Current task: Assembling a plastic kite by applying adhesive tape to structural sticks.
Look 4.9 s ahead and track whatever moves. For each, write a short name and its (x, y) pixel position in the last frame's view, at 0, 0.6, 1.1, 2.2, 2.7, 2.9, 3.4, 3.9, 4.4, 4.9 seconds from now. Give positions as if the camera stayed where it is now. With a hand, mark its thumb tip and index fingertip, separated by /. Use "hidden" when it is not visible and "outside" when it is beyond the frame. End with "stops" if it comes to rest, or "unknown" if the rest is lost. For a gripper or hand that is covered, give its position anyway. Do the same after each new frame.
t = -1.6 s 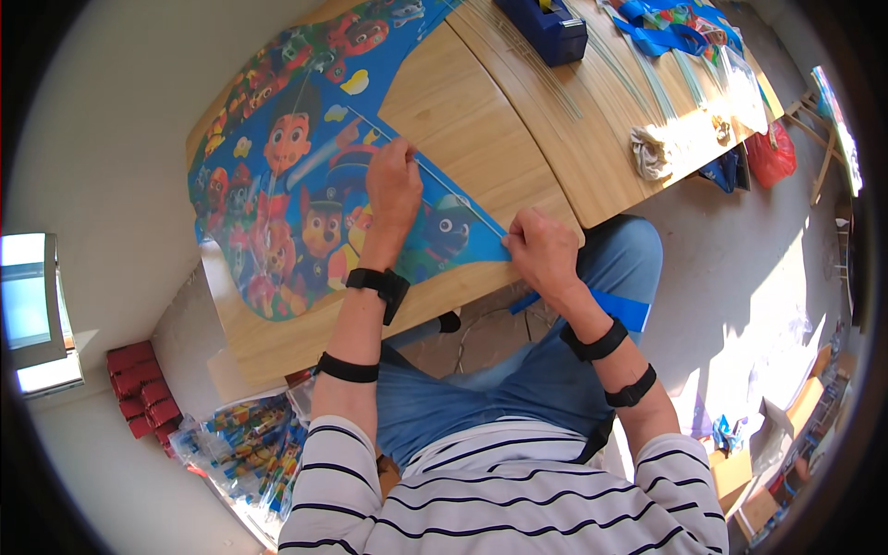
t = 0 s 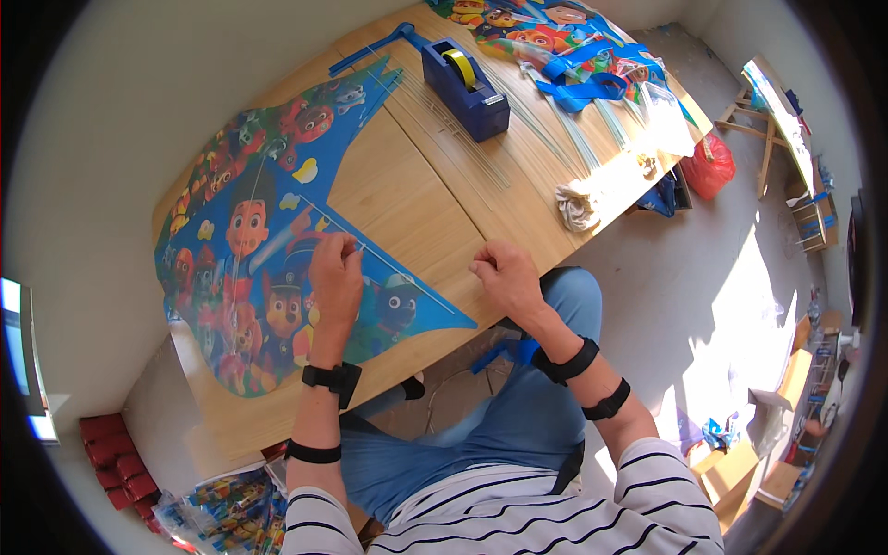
thin white kite stick: hidden (449, 120) (388, 163) (357, 268) (363, 268) (368, 280) (366, 291) (415, 246) (560, 228) (522, 226)
long strip of clear tape: hidden hidden hidden hidden hidden hidden (496, 102) (524, 94) (598, 250) (594, 255)
left hand: (359, 254)/(353, 246) (394, 277)/(390, 270) (384, 254)/(381, 238) (375, 268)/(378, 271) (361, 262)/(363, 265) (351, 265)/(354, 270) (354, 285)/(357, 287) (397, 229)/(402, 233) (533, 201)/(538, 206) (503, 201)/(504, 206)
right hand: (474, 265)/(480, 264) (511, 166)/(508, 165) (487, 231)/(493, 231) (495, 325)/(500, 326) (488, 329)/(491, 331) (509, 197)/(507, 197) (493, 89)/(499, 92) (553, 80)/(556, 77) (648, 344)/(647, 349) (642, 352)/(643, 354)

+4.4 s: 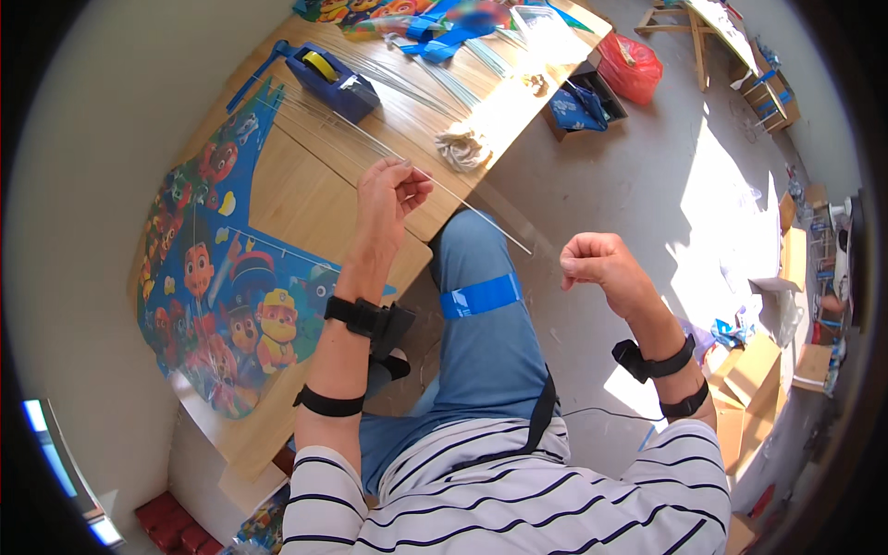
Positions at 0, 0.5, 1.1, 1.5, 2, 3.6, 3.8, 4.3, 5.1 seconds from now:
thin white kite stick: (433, 180) (406, 191) (342, 174) stops
long strip of clear tape: (479, 187) (479, 194) (467, 188) (466, 187) (462, 184) (278, 341) (269, 364) (229, 360) (252, 268)
left hand: (406, 165)/(411, 168) (386, 175)/(388, 179) (347, 108)/(345, 112) (353, 99)/(351, 99) (359, 98)/(352, 101) (142, 391)/(136, 389) (145, 407)/(141, 407) (114, 365)/(110, 362) (156, 246)/(152, 244)
right hand: (568, 264)/(569, 269) (566, 275)/(567, 275) (571, 273)/(573, 273) (565, 274)/(565, 275) (558, 276)/(558, 276) (501, 315)/(497, 312) (488, 324)/(481, 318) (418, 323)/(418, 319) (395, 293)/(397, 292)

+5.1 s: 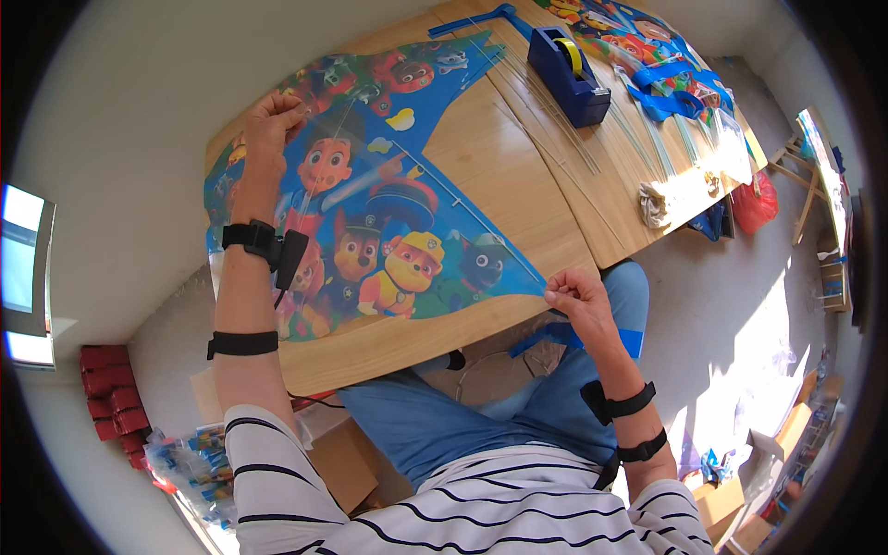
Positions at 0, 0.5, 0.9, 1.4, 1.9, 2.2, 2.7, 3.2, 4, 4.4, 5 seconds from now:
long strip of clear tape: (423, 194) (431, 189) (438, 193) (441, 193) (445, 197) (449, 196) (449, 196) (450, 200) stops
left hand: (300, 109)/(297, 104) (323, 104)/(321, 101) (329, 106)/(327, 101) (341, 109)/(339, 104) (347, 113)/(346, 107) (355, 117)/(353, 114) (363, 125)/(360, 121) (367, 123)/(364, 122) stops
right hand: (548, 295)/(551, 294) (547, 283)/(548, 284) (545, 284)/(550, 270) (553, 285)/(552, 274) (551, 284)/(552, 273) (554, 284)/(556, 276) stops

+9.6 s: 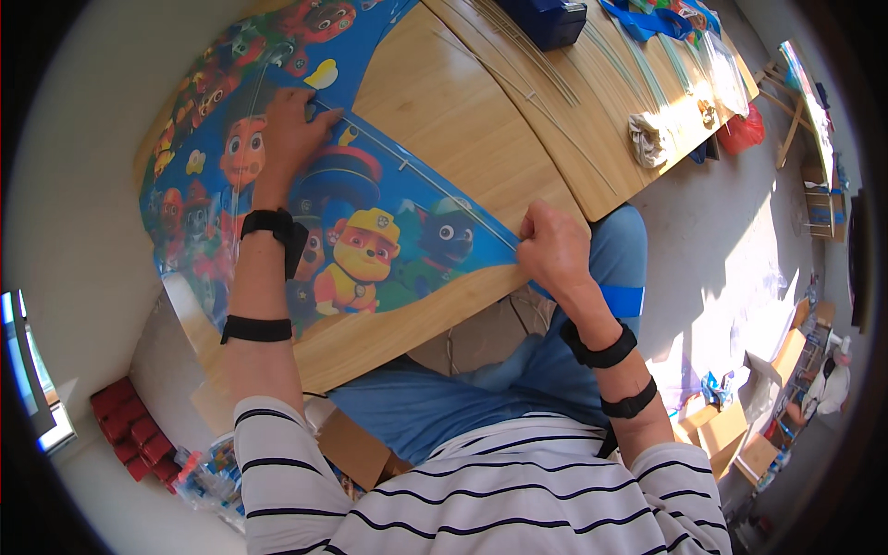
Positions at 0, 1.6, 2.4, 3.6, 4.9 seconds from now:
left hand: (335, 112)/(312, 92) (322, 123)/(322, 97) (356, 130)/(337, 103) (436, 234)/(436, 206) (445, 265)/(430, 224)
right hand: (535, 238)/(534, 233) (371, 115)/(377, 108) (428, 151)/(434, 148) (515, 264)/(519, 225) (417, 152)/(420, 145)

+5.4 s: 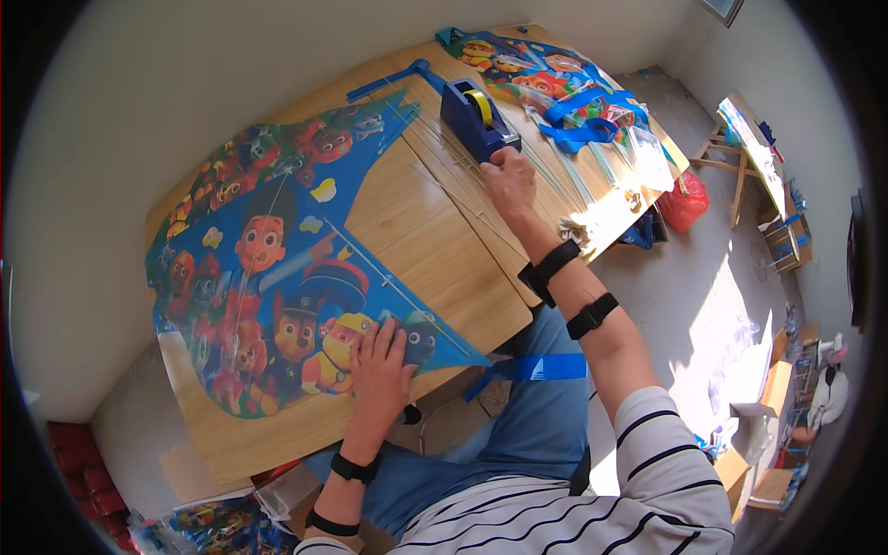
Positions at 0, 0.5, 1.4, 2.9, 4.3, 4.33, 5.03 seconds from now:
short piece of clear tape: hidden (509, 144) (512, 155) (387, 276) (390, 274) stops
right hand: (483, 168)/(491, 165) (509, 131)/(516, 128) (514, 155)/(514, 157) (396, 266)/(397, 265) (399, 257)/(402, 253) stops

